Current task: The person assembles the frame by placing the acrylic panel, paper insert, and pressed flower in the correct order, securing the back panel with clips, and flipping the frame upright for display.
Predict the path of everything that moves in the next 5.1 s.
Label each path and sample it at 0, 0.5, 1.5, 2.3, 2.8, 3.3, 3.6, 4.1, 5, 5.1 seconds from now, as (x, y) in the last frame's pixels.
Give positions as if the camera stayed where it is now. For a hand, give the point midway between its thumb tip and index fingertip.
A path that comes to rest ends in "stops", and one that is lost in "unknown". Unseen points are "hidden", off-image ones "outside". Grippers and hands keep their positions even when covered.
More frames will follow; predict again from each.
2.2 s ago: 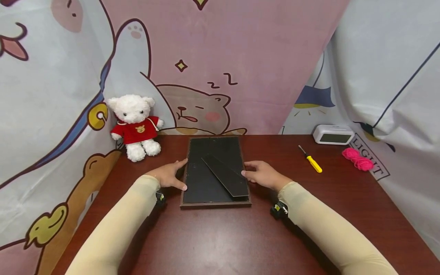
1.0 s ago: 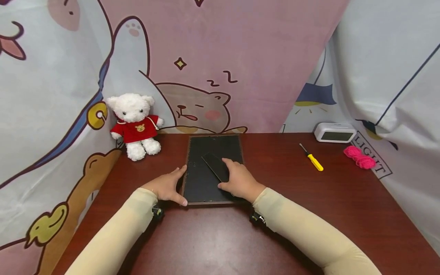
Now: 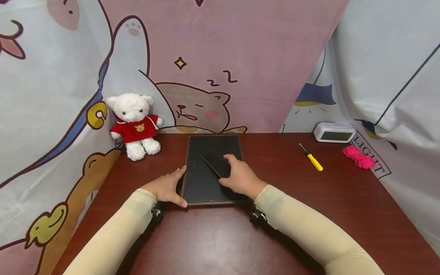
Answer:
right hand: (227, 168) (227, 168) (228, 168) (226, 169) (234, 162) (255, 161) (251, 171) (251, 172) (244, 163) (238, 169)

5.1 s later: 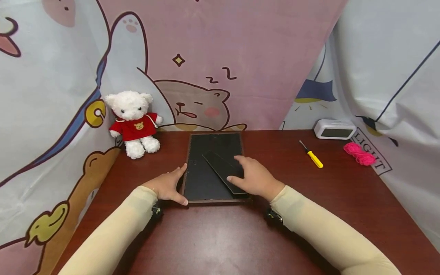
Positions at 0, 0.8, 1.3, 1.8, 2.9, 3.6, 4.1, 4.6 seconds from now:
right hand: (238, 167) (232, 170) (232, 169) (233, 169) (231, 171) (231, 174) (233, 164) (238, 138)

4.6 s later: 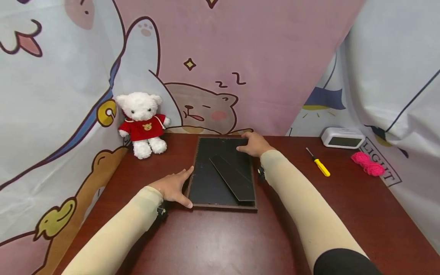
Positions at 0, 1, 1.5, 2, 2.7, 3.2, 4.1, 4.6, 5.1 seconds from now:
brown wooden picture frame: (223, 171) (229, 186) (229, 185) (229, 185) (229, 185) (229, 185) (226, 181) (222, 173) (222, 172)
black back panel with stand: (223, 171) (229, 185) (229, 185) (229, 185) (229, 185) (229, 185) (226, 180) (222, 173) (223, 173)
left hand: (197, 186) (201, 200) (201, 200) (201, 200) (202, 200) (202, 200) (200, 197) (198, 190) unknown
right hand: (244, 142) (241, 149) (232, 149) (234, 147) (241, 147) (254, 173) (250, 183) (243, 179) (235, 181)

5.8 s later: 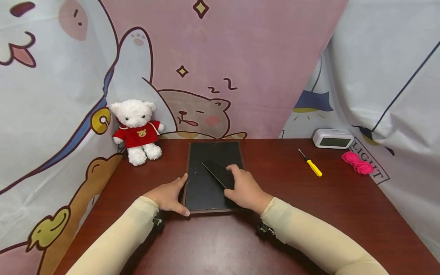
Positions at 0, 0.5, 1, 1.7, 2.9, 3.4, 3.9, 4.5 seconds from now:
black back panel with stand: (216, 175) (216, 174) (210, 162) (218, 167) (222, 174) (223, 172) (236, 168) (275, 158)
right hand: (231, 179) (233, 177) (231, 171) (239, 171) (253, 182) (253, 181) (275, 173) (313, 168)

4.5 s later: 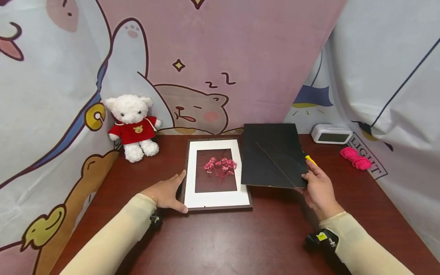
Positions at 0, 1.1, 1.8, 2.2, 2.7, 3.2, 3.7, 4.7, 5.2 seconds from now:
black back panel with stand: (274, 154) (277, 164) (277, 164) (281, 164) (290, 162) stops
yellow-handled screwdriver: (309, 159) (309, 159) (309, 159) (310, 159) (321, 157) (327, 157) (321, 157) stops
right hand: (312, 165) (311, 175) (308, 176) (314, 176) (324, 175) (326, 175) (328, 177) (323, 178) (323, 175)

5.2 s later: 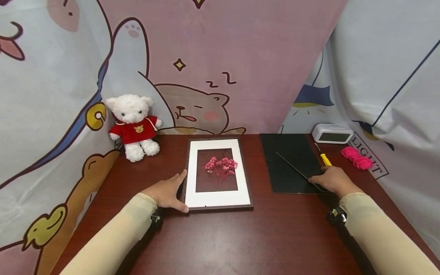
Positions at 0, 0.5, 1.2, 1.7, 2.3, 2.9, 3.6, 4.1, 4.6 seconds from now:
small pink dried flower sprig: hidden hidden hidden hidden hidden (225, 166) (230, 158) (244, 147) (251, 153)
right hand: (324, 175) (284, 157) (235, 169) (231, 177) (232, 177) (232, 175) (237, 160) (252, 148) (259, 152)

